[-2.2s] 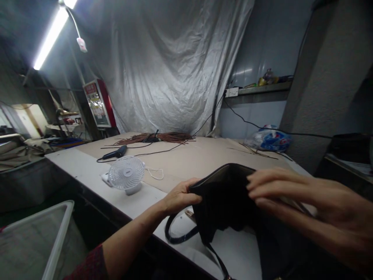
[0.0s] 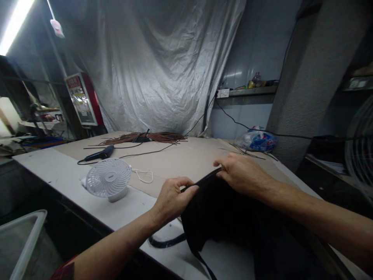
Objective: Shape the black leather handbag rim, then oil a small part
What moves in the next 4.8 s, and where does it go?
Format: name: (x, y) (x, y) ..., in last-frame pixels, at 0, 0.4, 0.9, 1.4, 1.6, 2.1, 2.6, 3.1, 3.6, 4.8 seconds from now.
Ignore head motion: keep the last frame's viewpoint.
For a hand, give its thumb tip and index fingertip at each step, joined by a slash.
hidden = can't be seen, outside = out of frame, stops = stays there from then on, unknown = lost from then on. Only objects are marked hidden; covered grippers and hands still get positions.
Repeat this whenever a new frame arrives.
black leather handbag: (251, 224) (249, 224) (252, 226) (252, 227) (252, 227) (246, 215) (247, 221) stops
left hand: (197, 188)/(197, 194) (197, 187)/(198, 194) (198, 187)/(198, 195) (199, 187)/(199, 195) (204, 185)/(201, 191) (215, 178)/(213, 177) (215, 178)/(213, 177) (214, 177)/(213, 176) (215, 177)/(213, 176) (220, 179)/(222, 174)
right hand: (221, 172)/(215, 167) (218, 171)/(216, 174) (221, 173)/(219, 177) (222, 175)/(221, 179) (223, 175)/(222, 179) (241, 152)/(238, 151) (230, 175)/(227, 174) (231, 175)/(231, 178) (230, 177)/(226, 179) (231, 167)/(235, 172)

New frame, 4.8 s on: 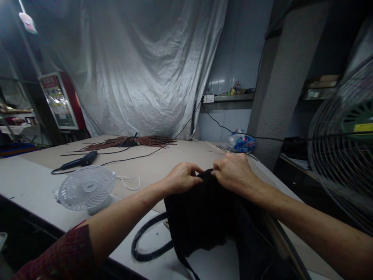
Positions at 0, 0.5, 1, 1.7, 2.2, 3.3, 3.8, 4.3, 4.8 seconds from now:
black leather handbag: (228, 224) (228, 224) (230, 218) (226, 221) (228, 222) (210, 211) (203, 212) (203, 211) (204, 210)
left hand: (203, 182)/(206, 177) (201, 183)/(205, 178) (206, 177)/(208, 177) (204, 178)/(204, 178) (206, 181)/(208, 179) (184, 172)/(181, 173) (198, 182)/(205, 168) (209, 173)/(206, 175) (205, 169)/(202, 170)
right hand: (213, 170)/(218, 174) (214, 169)/(216, 174) (230, 161)/(229, 156) (213, 178)/(215, 179) (220, 173)/(221, 178) (248, 177)/(250, 174) (250, 195)/(248, 187) (251, 191)/(248, 189) (243, 184)/(242, 183)

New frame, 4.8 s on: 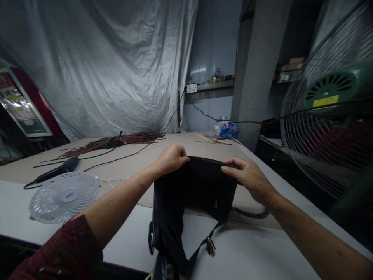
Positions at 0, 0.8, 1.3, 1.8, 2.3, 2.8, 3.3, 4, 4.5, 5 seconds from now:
black leather handbag: (189, 198) (190, 197) (192, 197) (196, 201) (199, 202) (199, 202) (201, 202) (198, 203) stops
left hand: (188, 159)/(185, 161) (188, 159)/(185, 161) (187, 160)/(185, 162) (180, 171)/(181, 156) (185, 166)/(184, 166) (180, 165)/(180, 167) (179, 166)/(179, 166) (171, 179)/(172, 166) (172, 172)/(172, 169) (177, 170)/(172, 169)
right hand: (222, 168)/(223, 167) (211, 163)/(210, 166) (201, 161)/(202, 163) (204, 165)/(209, 170) (209, 167)/(212, 173) (205, 166)/(203, 168) (196, 166)/(198, 168) (188, 165)/(186, 167) stops

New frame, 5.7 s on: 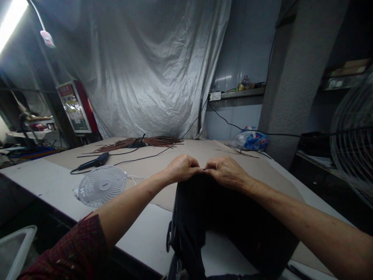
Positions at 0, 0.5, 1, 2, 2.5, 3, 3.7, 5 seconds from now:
black leather handbag: (224, 216) (228, 217) (226, 215) (265, 176) (258, 196) (240, 221) (239, 226) (239, 226)
left hand: (205, 171)/(199, 174) (202, 168)/(196, 176) (201, 176)/(197, 174) (178, 144)/(179, 139) (196, 178)/(196, 175) (199, 195)/(197, 197) (198, 199)/(200, 193) (198, 199)/(201, 195)
right hand: (205, 170)/(206, 174) (213, 164)/(220, 175) (213, 170)/(216, 174) (312, 150)/(296, 153) unknown

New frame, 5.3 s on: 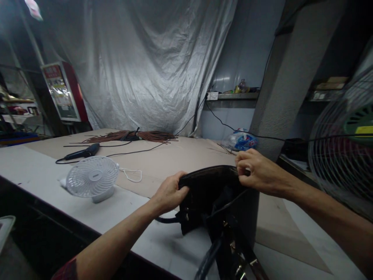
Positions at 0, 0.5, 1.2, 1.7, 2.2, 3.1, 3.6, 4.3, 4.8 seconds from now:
left hand: (186, 189)/(191, 184) (186, 194)/(192, 186) (193, 183)/(195, 184) (194, 184)/(197, 190) (199, 179)/(200, 184) (219, 176)/(223, 172) (216, 173)/(214, 174) (216, 175)/(222, 174) (220, 177)/(227, 175)
right hand: (243, 175)/(244, 179) (229, 175)/(229, 173) (232, 170)/(233, 173) (234, 171)/(234, 174) (236, 172)/(236, 174) (240, 173)/(239, 175) (245, 167)/(242, 164) (235, 171)/(235, 175) (232, 175)/(231, 173)

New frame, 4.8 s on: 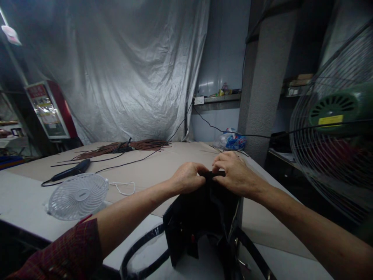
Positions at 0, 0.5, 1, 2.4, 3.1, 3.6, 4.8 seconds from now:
black leather handbag: (205, 220) (206, 220) (204, 220) (202, 208) (207, 220) (207, 219) (211, 224)
left hand: (205, 181)/(212, 178) (205, 181)/(213, 178) (209, 175)/(209, 177) (197, 177)/(195, 176) (193, 174)/(193, 173) stops
right hand: (217, 178)/(215, 175) (220, 173)/(220, 178) (219, 174)/(216, 173) (230, 193)/(227, 189) (229, 180)/(229, 181) (224, 178)/(222, 179) (201, 173)/(203, 176)

